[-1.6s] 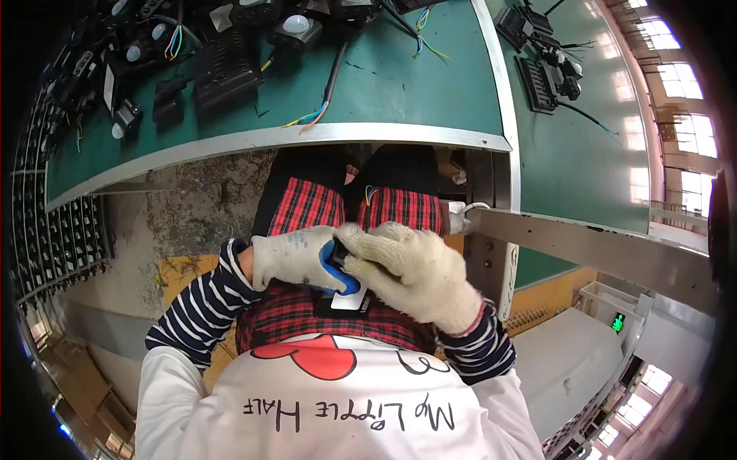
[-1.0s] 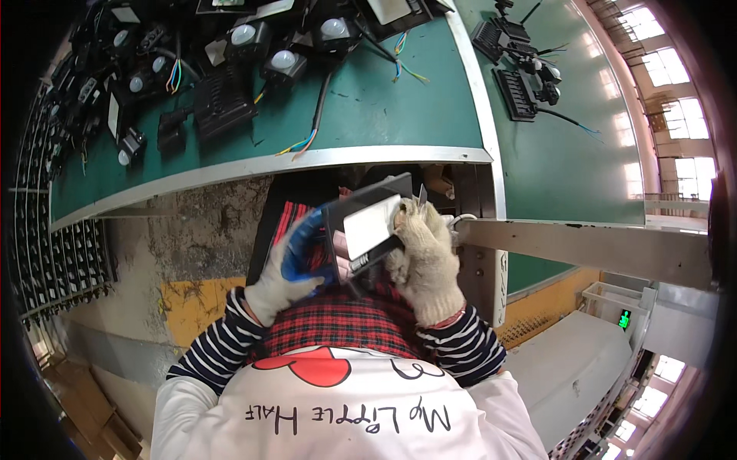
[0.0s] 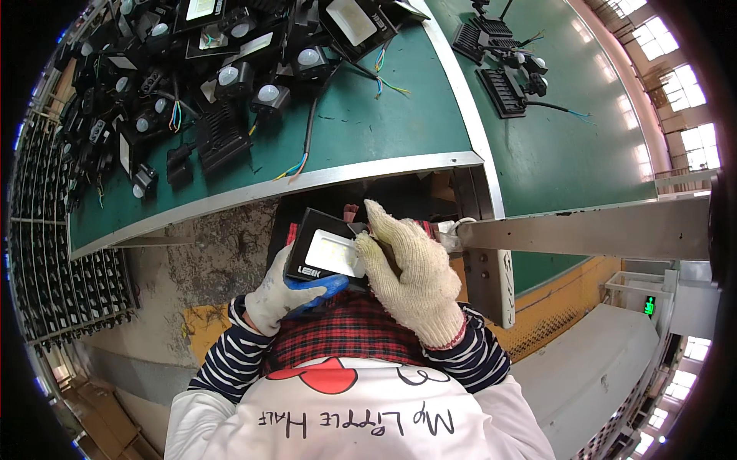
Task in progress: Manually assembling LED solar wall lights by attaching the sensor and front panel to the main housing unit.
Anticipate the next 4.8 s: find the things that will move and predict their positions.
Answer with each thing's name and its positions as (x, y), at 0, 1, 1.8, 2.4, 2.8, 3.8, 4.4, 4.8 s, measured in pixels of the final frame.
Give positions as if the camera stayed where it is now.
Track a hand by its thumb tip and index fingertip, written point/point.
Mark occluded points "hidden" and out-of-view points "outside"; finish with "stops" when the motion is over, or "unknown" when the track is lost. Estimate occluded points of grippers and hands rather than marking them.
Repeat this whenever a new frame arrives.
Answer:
black LED sensor light: (330, 251) (331, 298) (342, 317) (286, 230) (348, 327) (338, 333) (313, 283) (304, 281)
left hand: (340, 294)/(339, 240) (315, 321)/(333, 289) (330, 329)/(350, 307) (266, 265)/(287, 209) (338, 332)/(352, 325) (328, 323)/(331, 297) (300, 280)/(295, 248) (326, 301)/(333, 276)
right hand: (367, 245)/(373, 206) (371, 264)/(360, 231) (338, 297)/(333, 265) (404, 246)/(377, 250) (330, 233)/(321, 228) (343, 320)/(317, 297) (336, 251)/(329, 235) (317, 279)/(318, 274)

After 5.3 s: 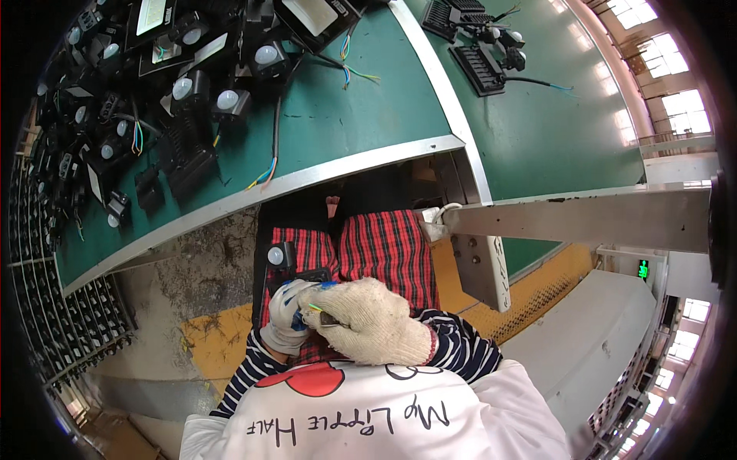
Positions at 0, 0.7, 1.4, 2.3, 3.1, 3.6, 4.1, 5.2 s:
black LED sensor light: (297, 287) (355, 264) (530, 138) (471, 33) stops
black LED sensor light: (313, 15) (313, 15) (313, 15) (313, 15) (491, 13) (356, 254) (306, 238) (347, 287)
small metal blade tool: hidden (473, 209) hidden hidden hidden hidden (349, 232) hidden
left hand: (327, 314)/(319, 292) (358, 259)/(372, 225) (568, 136)/(564, 100) (475, 79)/(487, 42) outside (358, 326)/(357, 249) (328, 284)/(328, 256) (337, 334)/(343, 296)
right hand: (314, 317)/(312, 302) (442, 197)/(406, 204) (419, 288)/(420, 252) (430, 259)/(427, 233) (453, 202)/(468, 159) (379, 251)/(362, 228) (357, 249)/(360, 205) (371, 268)/(348, 225)

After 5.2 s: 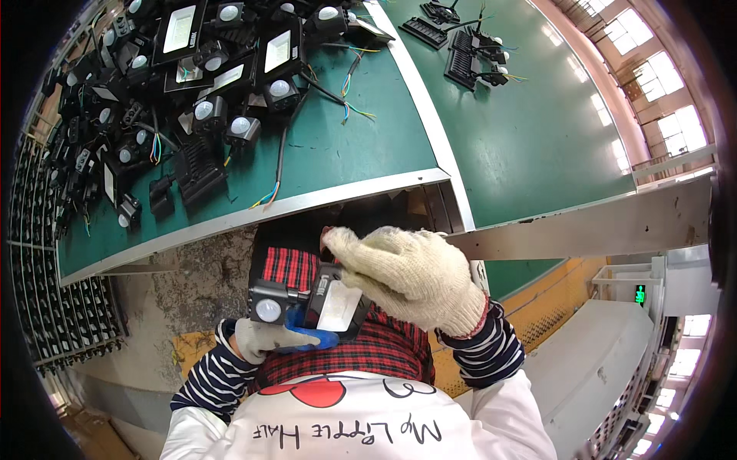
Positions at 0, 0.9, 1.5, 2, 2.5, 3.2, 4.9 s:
black LED sensor light: (337, 305) (344, 312) (322, 257) (317, 266) (337, 280) (335, 334) (305, 316)
small metal blade tool: hidden hidden hidden (381, 239) (350, 249) hidden hidden
left hand: (325, 346)/(332, 312) (316, 351)/(330, 323) (340, 304)/(301, 222) (315, 281)/(299, 229) (344, 305)/(329, 237) (339, 340)/(344, 316) (313, 337)/(301, 288)
right hand: (358, 281)/(339, 240) (359, 297)/(337, 258) (356, 254)/(362, 215) (383, 256)/(398, 221) (347, 265)/(359, 235) (344, 305)/(335, 273) (275, 291)/(264, 273)

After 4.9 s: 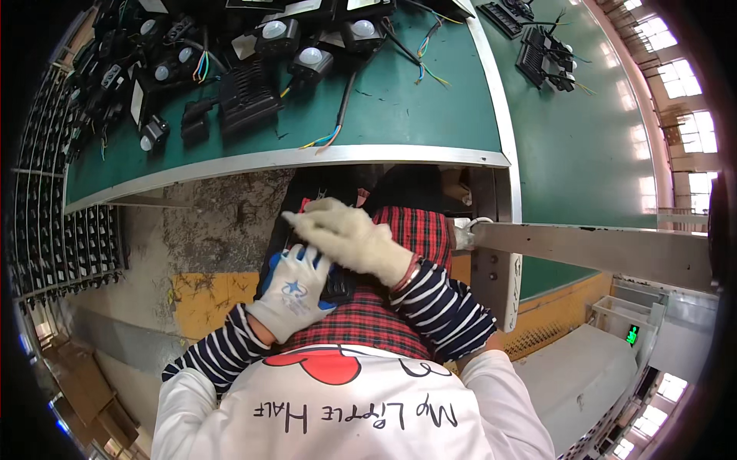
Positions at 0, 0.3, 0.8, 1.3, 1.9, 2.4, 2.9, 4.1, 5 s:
black LED sensor light: (326, 276) (322, 271) (312, 270) (306, 260) (296, 255) (418, 154) (565, 121) stops
black LED sensor light: (296, 11) (296, 11) (296, 11) (296, 11) (296, 11) (296, 11) (296, 11) (381, 184) (323, 215)
small metal blade tool: hidden hidden hidden hidden hidden hidden hidden (438, 167) (377, 201)
left hand: (331, 300)/(330, 246) (301, 311)/(311, 267) (308, 254)/(311, 209) (323, 274)/(333, 252) (319, 278)/(314, 255) (490, 231)/(523, 173) (327, 105)/(285, 39) (329, 254)/(296, 156) (326, 273)/(332, 238)
right hand: (303, 245)/(292, 224) (364, 192)/(338, 195) (319, 256)/(315, 236) (330, 251)/(320, 272) (349, 265)/(340, 241) (446, 189)/(445, 168) (529, 118)/(514, 109) (406, 181)/(392, 143) (378, 218)/(389, 179)

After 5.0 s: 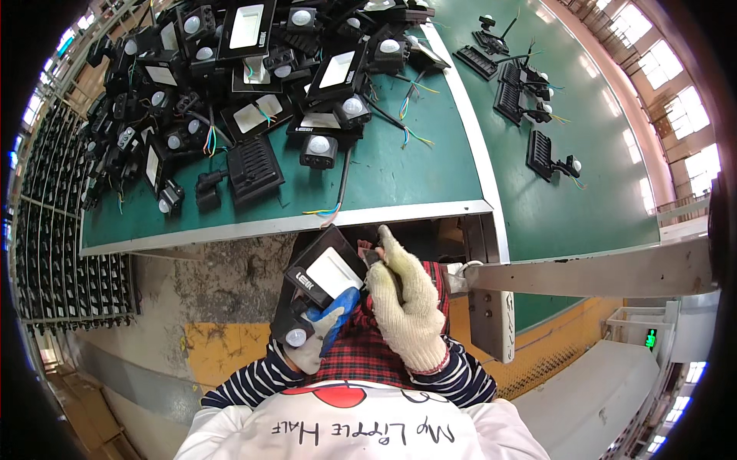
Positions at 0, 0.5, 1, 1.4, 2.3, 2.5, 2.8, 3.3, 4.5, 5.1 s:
black LED sensor light: (328, 271) (347, 287) (341, 303) (350, 292) (364, 279) (358, 275) (339, 255) (351, 271) (357, 332) (356, 290)
small metal blade tool: (372, 259) (380, 254) hidden hidden (425, 247) (422, 248) (373, 288) (385, 257) hidden hidden
left hand: (333, 322)/(337, 291) (353, 325)/(345, 283) (336, 340)/(345, 293) (324, 337)/(348, 311) (320, 293)/(343, 248) (378, 342)/(329, 235) (359, 275)/(333, 219) (369, 295)/(351, 244) (369, 330)/(383, 298) (351, 293)/(360, 262)
right hand: (374, 273)/(382, 239) (385, 268)/(397, 232) (384, 293)/(370, 255) (391, 283)/(389, 247) (399, 260)/(396, 236) (402, 257)/(396, 235) (364, 295)/(365, 300) (384, 277)/(401, 248) (371, 311)/(369, 278) (360, 331)/(379, 277)

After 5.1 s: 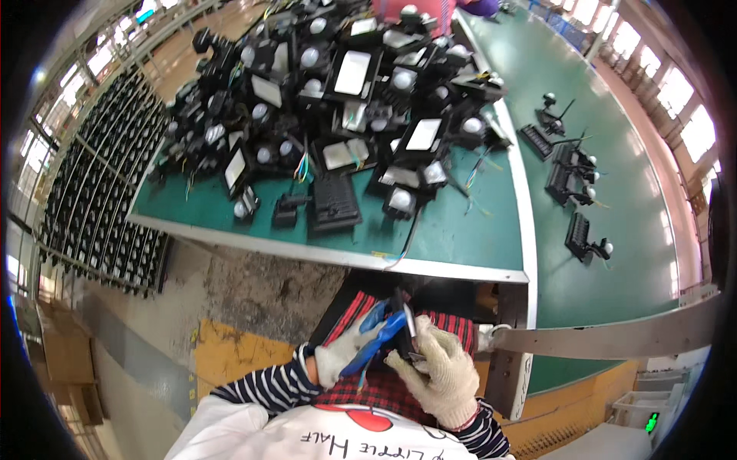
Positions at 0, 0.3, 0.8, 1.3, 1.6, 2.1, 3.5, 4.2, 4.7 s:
black LED sensor light: (401, 328) (406, 327) (368, 341) (362, 344) (360, 345) (363, 332) (389, 317) (435, 254) (555, 246)
left hand: (396, 329)/(407, 305) (364, 357)/(376, 332) (344, 331)/(354, 316) (340, 338)/(349, 324) (340, 340)/(346, 328) (342, 353)/(345, 342) (376, 331)/(374, 301) (426, 260)/(426, 242) (548, 250)/(537, 224)
right hand: (395, 364)/(424, 321) (429, 330)/(432, 311) (396, 316)/(403, 308) (364, 332)/(355, 309) (368, 329)/(350, 339) (372, 344)/(366, 361) (445, 330)/(430, 309) (492, 306)/(515, 274) (470, 343)/(480, 321)

